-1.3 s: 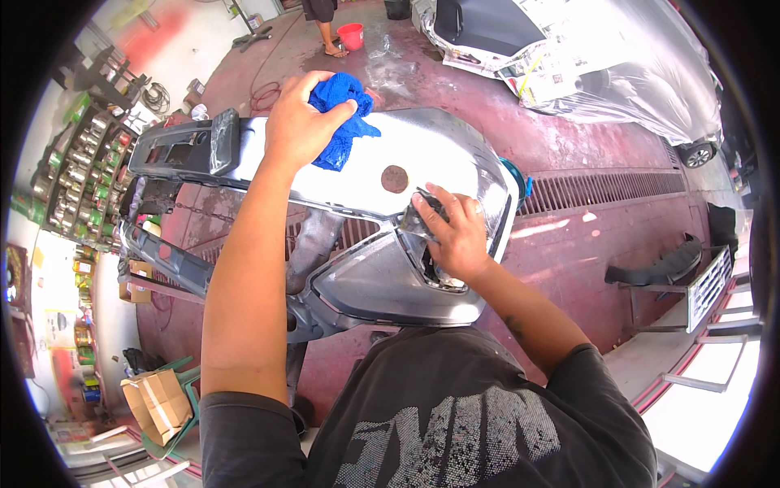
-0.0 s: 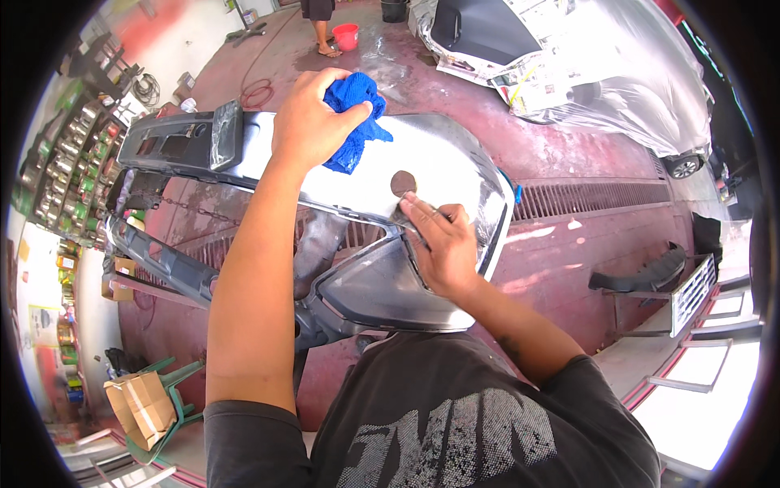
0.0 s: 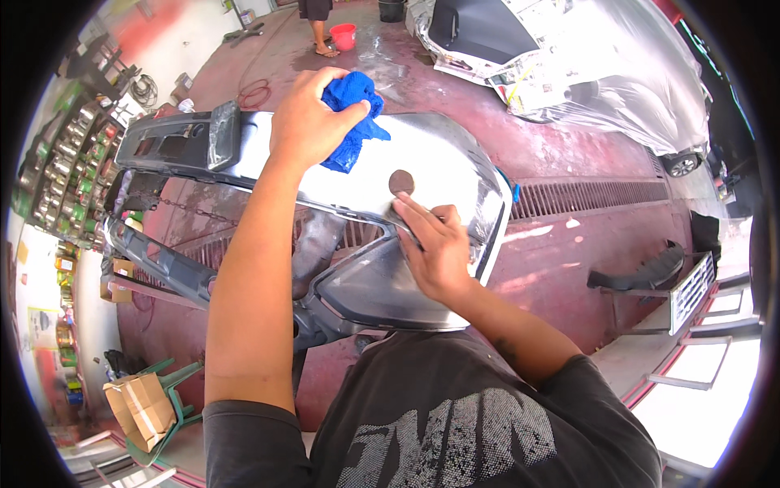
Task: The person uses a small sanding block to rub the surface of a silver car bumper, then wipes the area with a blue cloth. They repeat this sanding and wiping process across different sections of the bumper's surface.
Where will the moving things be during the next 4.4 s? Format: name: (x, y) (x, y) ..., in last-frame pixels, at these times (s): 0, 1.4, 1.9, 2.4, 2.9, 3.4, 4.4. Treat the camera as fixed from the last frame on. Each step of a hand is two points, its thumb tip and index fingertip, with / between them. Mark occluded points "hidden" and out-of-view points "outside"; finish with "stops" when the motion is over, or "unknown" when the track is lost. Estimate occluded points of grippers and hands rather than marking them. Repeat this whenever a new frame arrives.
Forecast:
small dark sanding block: (400, 220) (416, 189) (503, 169) (459, 170) (443, 179) (439, 159) (424, 157)
right hand: (402, 229)/(396, 203) (442, 183)/(411, 178) (488, 166)/(482, 155) (441, 179)/(453, 181) (417, 182)/(431, 180) (413, 174)/(431, 163) (410, 179)/(421, 167)

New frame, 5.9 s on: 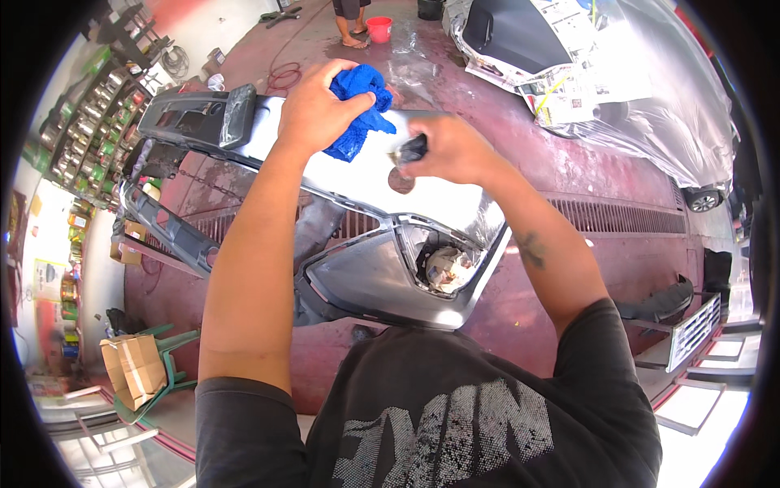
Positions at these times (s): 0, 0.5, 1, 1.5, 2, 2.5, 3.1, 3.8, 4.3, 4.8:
blue cloth: (361, 107) (364, 106) (377, 104) (382, 105) (372, 105) (373, 105) (378, 105) stops
small dark sanding block: (409, 150) (417, 160) (445, 165) (438, 151) (423, 148) (462, 195) (484, 185) (447, 184) (445, 189) (441, 177)
left hand: (369, 97)/(352, 72) (374, 97)/(356, 70) (384, 95)/(371, 68) (388, 95)/(377, 69) (378, 96)/(364, 67) (381, 96)/(368, 69) stops
right hand: (407, 171)/(418, 148) (408, 170)/(417, 155) (425, 171)/(441, 168) (425, 168)/(444, 160) (417, 167)/(431, 148) (456, 215)/(417, 167) (478, 178)/(467, 177) (467, 179)/(431, 179) (441, 197)/(430, 175) (451, 180)/(426, 174)

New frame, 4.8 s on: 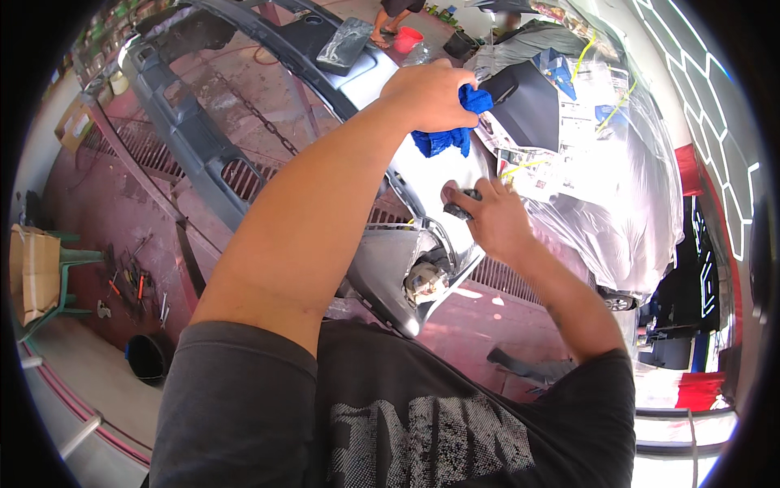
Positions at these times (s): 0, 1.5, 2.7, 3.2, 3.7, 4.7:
small dark sanding block: (462, 204) (444, 192) (430, 206) (438, 215) (493, 207) (460, 176)
right hand: (469, 210)/(450, 195) (448, 192)/(436, 199) (426, 211)/(426, 194) (438, 220)/(437, 199) (479, 209)/(479, 213) (448, 189)/(460, 175)

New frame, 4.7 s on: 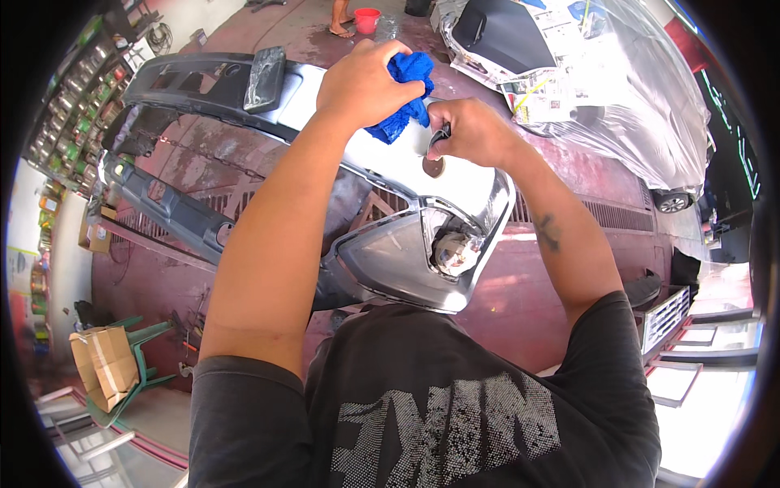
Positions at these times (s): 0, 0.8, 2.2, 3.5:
blue cloth: (407, 95) (398, 92) (393, 95) (357, 70)
small dark sanding block: (440, 135) (422, 126) (413, 173) (528, 247)
left hand: (418, 87)/(402, 57) (407, 85)/(391, 55) (399, 86)/(386, 56) (406, 148)/(451, 124)
right hand: (434, 154)/(440, 134) (425, 154)/(433, 132) (413, 164)/(418, 154) (525, 242)/(522, 249)

